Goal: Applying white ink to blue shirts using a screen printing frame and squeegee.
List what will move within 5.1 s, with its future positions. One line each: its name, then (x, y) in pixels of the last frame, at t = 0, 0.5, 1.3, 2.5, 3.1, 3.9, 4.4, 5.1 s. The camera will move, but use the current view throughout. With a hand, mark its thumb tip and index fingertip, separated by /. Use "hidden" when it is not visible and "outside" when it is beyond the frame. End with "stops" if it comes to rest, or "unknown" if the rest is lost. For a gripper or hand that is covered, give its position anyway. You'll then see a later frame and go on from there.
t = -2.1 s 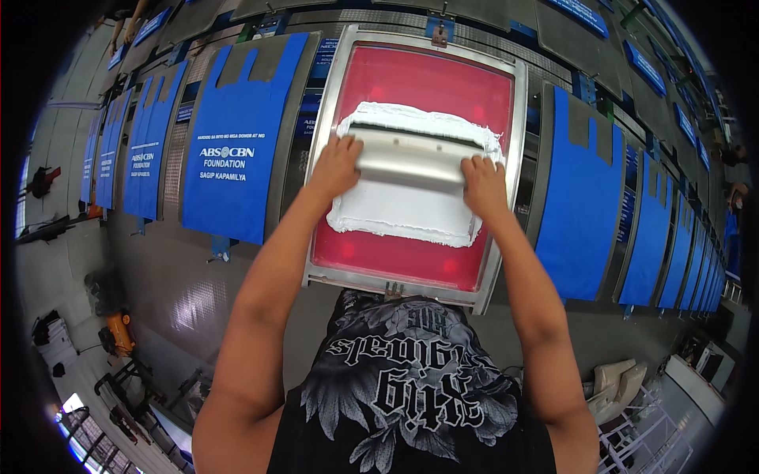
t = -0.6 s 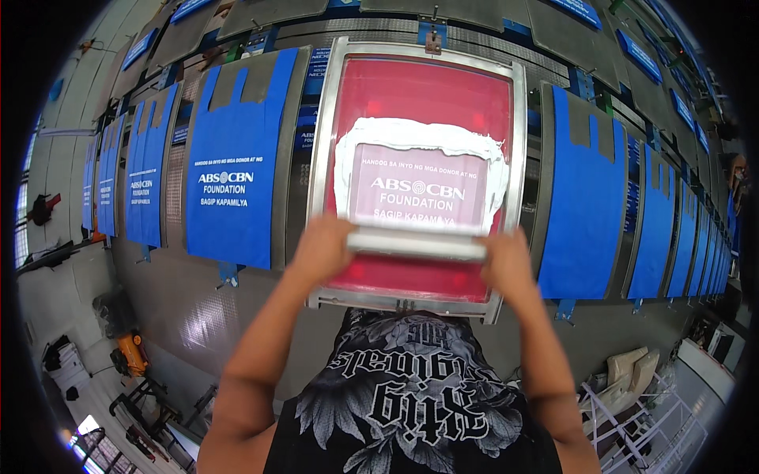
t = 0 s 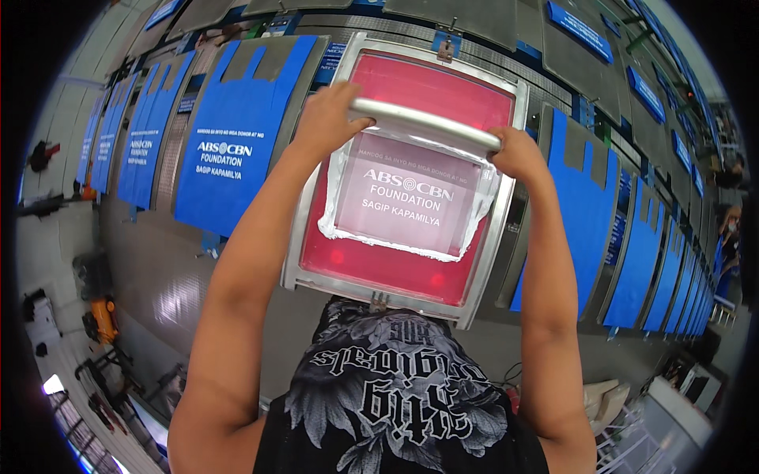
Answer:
aluminium screen printing frame with red mesh: (409, 178) (416, 184) (411, 169) (484, 203) (495, 209) (433, 163) (444, 167) (436, 158)
metal-handled squeegee: (425, 127) (422, 123) (384, 236) (491, 248) (502, 241) (439, 179) (447, 193) (444, 145)
left hand: (366, 120)/(358, 94) (388, 311)/(383, 322) (377, 300)/(367, 312) (380, 239)/(371, 222) (391, 229)/(384, 218) (324, 165)/(320, 160) (334, 175)/(327, 170) (380, 144)/(387, 126)
right hand: (498, 154)/(486, 137) (479, 143)/(467, 125) (453, 261)/(450, 244) (550, 283)/(553, 268) (552, 268)/(554, 256) (510, 201)/(512, 190) (515, 215)/(517, 203) (508, 176)/(504, 159)

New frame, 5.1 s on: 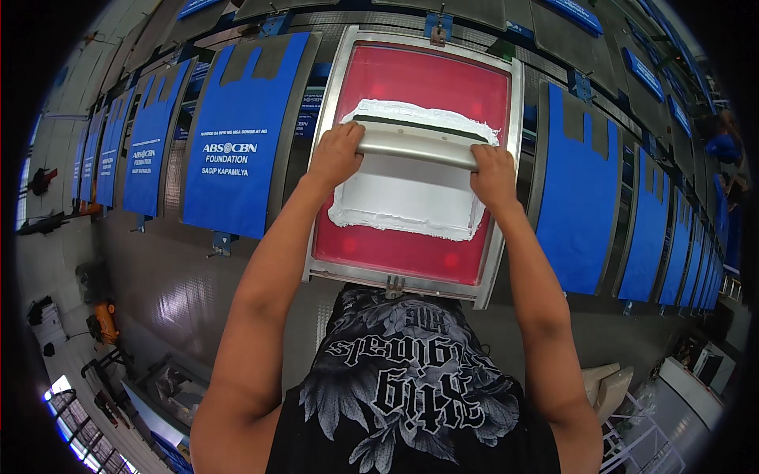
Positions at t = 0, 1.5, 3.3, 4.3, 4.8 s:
aluminium screen printing frame with red mesh: (415, 160) (415, 160) (387, 185) (438, 191) (429, 248)
metal-handled squeegee: (416, 146) (399, 234) (357, 260) (435, 222) (431, 274)
left hand: (358, 153)/(362, 137) (326, 235)/(338, 217) (379, 304)/(372, 319) (321, 228)/(318, 217) (332, 272)/(331, 261)
right hand: (481, 165)/(474, 151) (473, 251)/(461, 231) (412, 277)/(408, 262) (500, 240)/(504, 226) (488, 295)/(493, 283)

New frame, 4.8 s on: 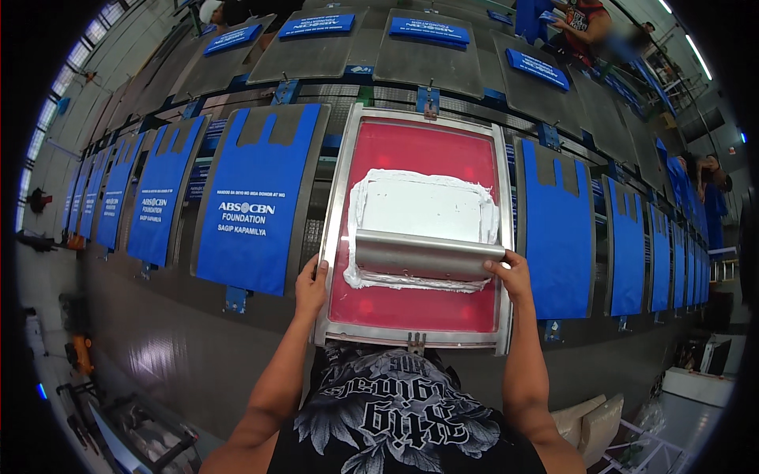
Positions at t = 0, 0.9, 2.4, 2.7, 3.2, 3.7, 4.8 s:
aluminium screen printing frame with red mesh: (421, 225) (383, 181) (392, 165) (392, 165) (392, 165) (392, 165) (375, 165)
metal-handled squeegee: (427, 255) (390, 198) (400, 154) (398, 231) (398, 203) (383, 142) (358, 217)
left hand: (326, 261)/(323, 255) (303, 204)/(300, 200) (354, 161)/(354, 151) (339, 238)/(347, 223) (344, 208)/(346, 193) (341, 150)/(336, 136) (382, 273)/(381, 291)
right hand: (487, 265)/(489, 255) (442, 200)/(446, 192) (458, 169)/(448, 153) (459, 244)/(447, 227) (463, 209)/(451, 197) (438, 148)/(425, 136) (415, 224)/(402, 212)

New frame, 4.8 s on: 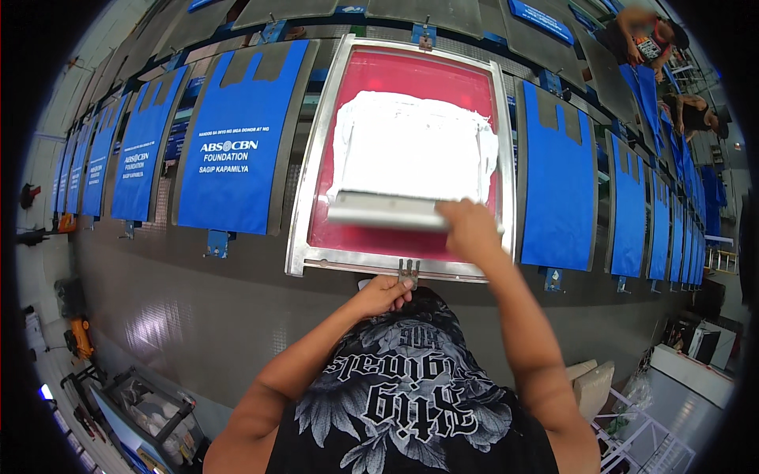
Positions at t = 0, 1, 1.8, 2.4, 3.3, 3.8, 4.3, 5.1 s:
aluminium screen printing frame with red mesh: (409, 152) (372, 158) (439, 188) (441, 142) (437, 155) stops
metal-handled squeegee: (389, 212) (365, 180) (452, 214) (455, 156) (467, 176) (460, 231) (461, 148) (461, 208)
left hand: (411, 280)/(407, 300) (265, 196)/(263, 190) (349, 224)/(342, 216) (343, 154)/(333, 150) (392, 171)/(403, 150) (374, 245)/(388, 216) (399, 148)/(395, 130) (385, 214)/(397, 196)
right hand: (456, 228)/(442, 213) (422, 187)/(427, 183) (511, 223)/(510, 214) (520, 168)/(518, 161) (530, 203)/(524, 186) (530, 249)/(521, 225) (528, 176)/(515, 158) (527, 232)/(514, 211)

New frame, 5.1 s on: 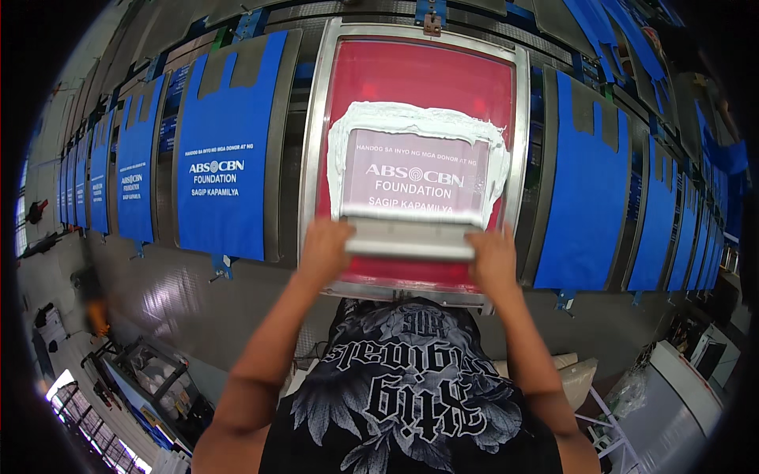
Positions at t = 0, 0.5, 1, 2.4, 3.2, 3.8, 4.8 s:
aluminium screen printing frame with red mesh: (417, 160) (417, 160) (388, 180) (356, 169) (443, 182) (400, 170) (409, 159)
metal-handled squeegee: (410, 238) (350, 130) (356, 132) (334, 219) (452, 241) (390, 206) (397, 163)
left hand: (343, 245)/(351, 231) (263, 165)/(239, 143) (360, 337)/(364, 342) (244, 237)/(246, 226) (340, 250)/(336, 236) (301, 211)/(301, 202) (344, 170)/(349, 153)
right hand: (481, 258)/(469, 238) (442, 150)/(427, 130) (420, 141)/(407, 121) (397, 235)/(405, 222) (516, 263)/(519, 245) (447, 220)/(452, 207) (458, 180)/(451, 168)

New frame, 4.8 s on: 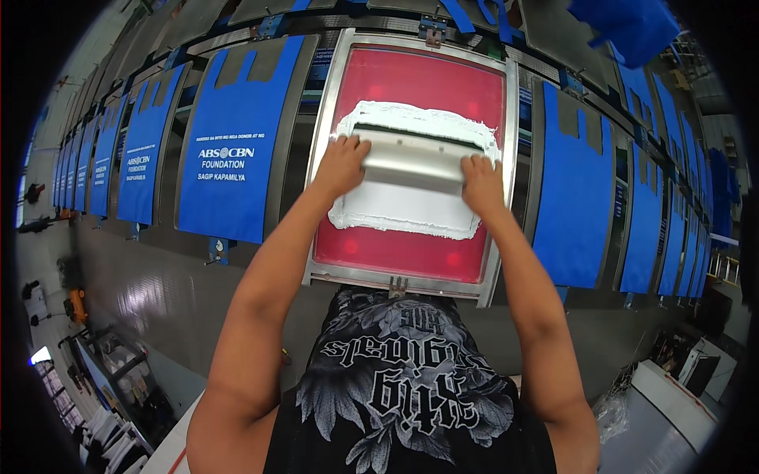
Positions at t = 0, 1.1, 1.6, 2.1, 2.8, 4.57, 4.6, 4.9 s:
aluminium screen printing frame with red mesh: (415, 162) (415, 162) (415, 162) (415, 162) (403, 169) (477, 184) (474, 183) (455, 175)
metal-handled squeegee: (414, 158) (429, 148) (422, 179) (405, 110) (375, 182) (494, 242) (493, 241) (478, 217)
left hand: (358, 163)/(365, 145) (375, 152)/(376, 134) (360, 184)/(367, 168) (346, 176)/(327, 154) (385, 314)/(385, 326) (384, 241)/(378, 226) (384, 241)/(378, 227) (368, 222)/(358, 210)
right hand: (473, 176)/(467, 164) (491, 170)/(482, 153) (488, 201)/(476, 179) (484, 128)/(468, 113) (438, 200)/(423, 181) (549, 267)/(552, 254) (549, 265)/(551, 252) (542, 234)/(544, 224)

